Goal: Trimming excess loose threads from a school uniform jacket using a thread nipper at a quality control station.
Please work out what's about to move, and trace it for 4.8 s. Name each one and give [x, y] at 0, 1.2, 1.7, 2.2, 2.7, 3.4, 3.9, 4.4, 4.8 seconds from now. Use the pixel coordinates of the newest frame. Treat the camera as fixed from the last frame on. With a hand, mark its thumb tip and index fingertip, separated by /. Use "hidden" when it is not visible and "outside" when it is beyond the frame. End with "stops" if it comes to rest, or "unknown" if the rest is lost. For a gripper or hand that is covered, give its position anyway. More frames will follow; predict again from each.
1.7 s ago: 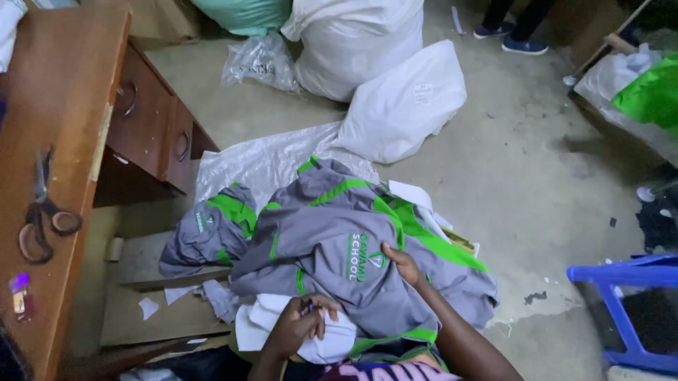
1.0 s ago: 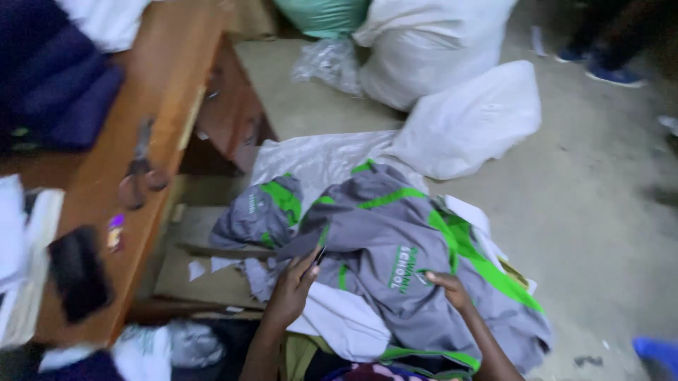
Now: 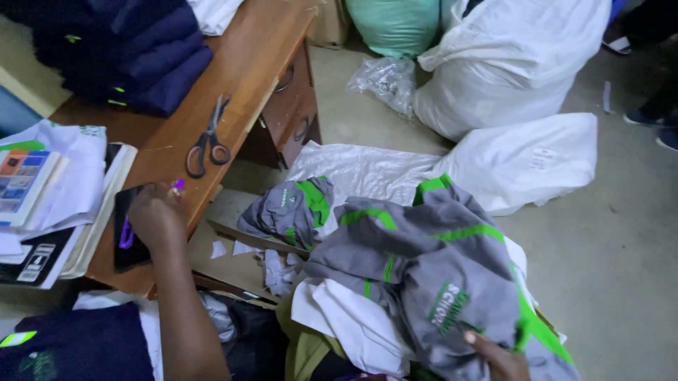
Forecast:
grey and green school jacket: [429, 275] [412, 262] [419, 263] [423, 263] [423, 266] stops
purple lighter: [175, 189] [409, 296] [416, 292] [412, 294] hidden hidden hidden hidden hidden
left hand: [171, 193]/[159, 193] [410, 273]/[410, 304] [417, 271]/[416, 302] [416, 273]/[413, 301] [417, 280]/[413, 306] [426, 289]/[410, 310] [419, 297]/[404, 317] [414, 300]/[399, 318] [412, 292]/[398, 313]
right hand: [457, 338]/[456, 325] [439, 335]/[437, 322] [442, 316]/[439, 296] [446, 332]/[444, 317] [450, 334]/[448, 318] [452, 336]/[449, 319] stops

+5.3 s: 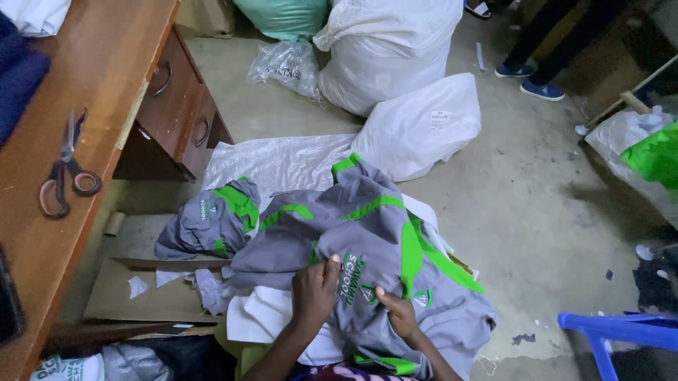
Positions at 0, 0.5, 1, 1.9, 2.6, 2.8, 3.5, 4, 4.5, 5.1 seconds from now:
grey and green school jacket: [341, 249] [340, 250] [336, 244] [339, 278] [310, 263] [313, 267] [326, 290] [268, 300] stops
grey and green school jacket: [211, 221] [211, 221] [211, 221] [211, 221] [197, 203] [197, 200] [267, 226] [334, 242] [328, 237] [321, 238]
purple lighter: hidden hidden [385, 318] [333, 275] [241, 233] [238, 235] [219, 245] [395, 320] [356, 333] [339, 275]
left hand: [336, 259]/[338, 280] [343, 255]/[336, 281] [383, 303]/[381, 326] [343, 289]/[333, 286] [241, 219]/[244, 224] [244, 216]/[243, 220] [236, 246]/[239, 248] [402, 332]/[401, 330] [362, 343]/[389, 345] [335, 265]/[348, 246]
right hand: [383, 303]/[378, 290] [375, 305]/[370, 294] [380, 280]/[374, 287] [477, 279]/[481, 280] [346, 287]/[350, 263] unknown

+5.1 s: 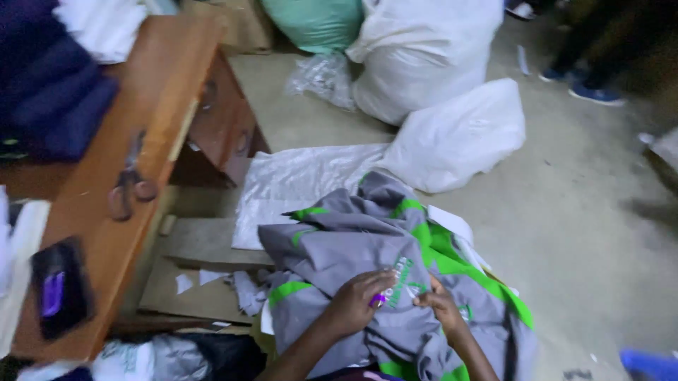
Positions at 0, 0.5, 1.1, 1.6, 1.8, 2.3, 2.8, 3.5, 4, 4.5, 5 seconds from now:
grey and green school jacket: [360, 259] [361, 257] [358, 267] [371, 255] [374, 251] [372, 254] stops
purple thread nipper: [52, 293] [52, 293] [53, 282] [330, 274] [378, 286] [377, 285] [372, 288] [374, 287] [370, 285] [365, 278] [368, 279]
purple lighter: [378, 300] [105, 258] [109, 237] stops
left hand: [375, 290]/[388, 271] [115, 265]/[81, 251] [57, 289]/[62, 283] [328, 276]/[334, 256] [381, 288]/[382, 268] [381, 288]/[381, 271] [379, 289]/[381, 274] [378, 286]/[381, 272] [376, 284]/[378, 270] stops
right hand: [417, 301]/[414, 276] [420, 285]/[439, 281] [405, 292]/[401, 279] [411, 288]/[411, 273] [417, 284]/[414, 270] [417, 286]/[413, 274] [417, 287]/[413, 274] [415, 299]/[415, 286] [416, 297]/[416, 286] [419, 290]/[419, 280] [419, 287]/[416, 279]

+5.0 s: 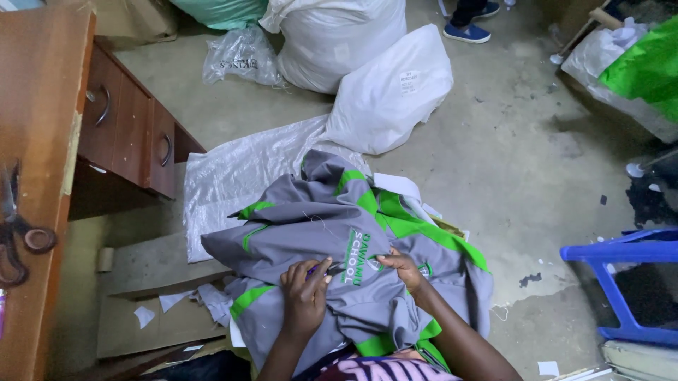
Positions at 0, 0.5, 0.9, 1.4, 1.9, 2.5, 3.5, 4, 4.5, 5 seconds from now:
purple thread nipper: [321, 271] [322, 271] [322, 271] [326, 267] [326, 266] [327, 279] [334, 277] [334, 279] [337, 292] [356, 319]
left hand: [327, 277]/[331, 259] [327, 275]/[330, 259] [327, 276]/[330, 259] [329, 273]/[333, 257] [328, 269]/[331, 256] [333, 289]/[335, 271] [335, 282]/[339, 269] [336, 283]/[337, 269] [343, 293]/[343, 279] [367, 316]/[369, 297]

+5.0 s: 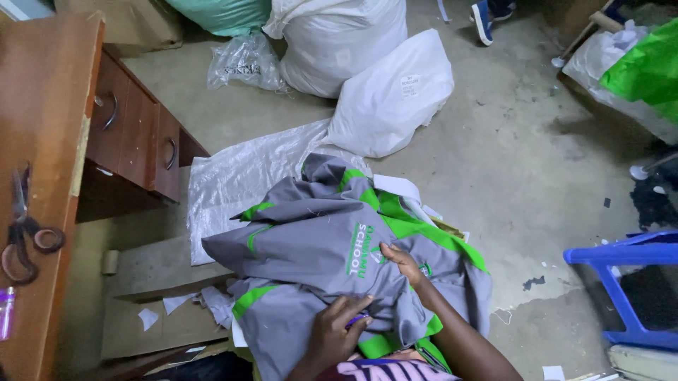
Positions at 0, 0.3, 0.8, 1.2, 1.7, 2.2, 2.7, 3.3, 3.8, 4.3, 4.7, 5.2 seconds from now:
purple thread nipper: [356, 319] [340, 300] [344, 304] [343, 303] [343, 297] [339, 296] [342, 297] [334, 305] [340, 295] [343, 291] [340, 294] [332, 281]
left hand: [367, 315]/[369, 297] [349, 304]/[342, 287] [351, 304]/[344, 287] [350, 303]/[344, 288] [350, 300]/[340, 284] [346, 300]/[338, 285] [348, 302]/[339, 286] [345, 302]/[336, 289] [345, 300]/[338, 287] [347, 297]/[341, 283] [342, 296]/[338, 284] [338, 289]/[344, 273]
right hand: [381, 261]/[380, 244] [382, 258]/[378, 245] [381, 265]/[377, 246] [380, 261]/[377, 244] [382, 255]/[377, 243] [381, 261]/[380, 242] [384, 245]/[375, 241] [384, 249]/[380, 241] [384, 251]/[379, 241] [386, 246]/[379, 243] [383, 246]/[374, 241] [385, 262]/[379, 252]

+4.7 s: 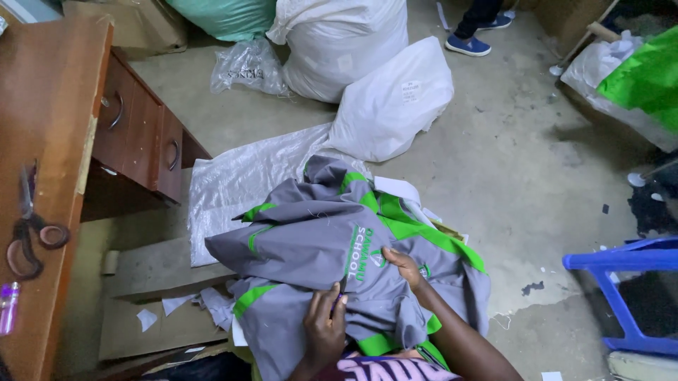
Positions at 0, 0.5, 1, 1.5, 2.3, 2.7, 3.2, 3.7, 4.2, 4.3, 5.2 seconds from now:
purple thread nipper: [339, 295] [332, 282] [345, 278] [340, 276] [335, 273] [339, 273] [337, 269] [338, 269] [340, 267] stops
left hand: [341, 298]/[338, 286] [337, 291]/[343, 275] [341, 285]/[346, 273] [338, 283]/[341, 270] [334, 278]/[337, 262] [338, 277]/[341, 263] [334, 274]/[337, 261] [335, 273]/[339, 262] [338, 271]/[340, 257] stops
right hand: [382, 250]/[373, 245] [384, 266]/[378, 256] [377, 260]/[373, 249] stops

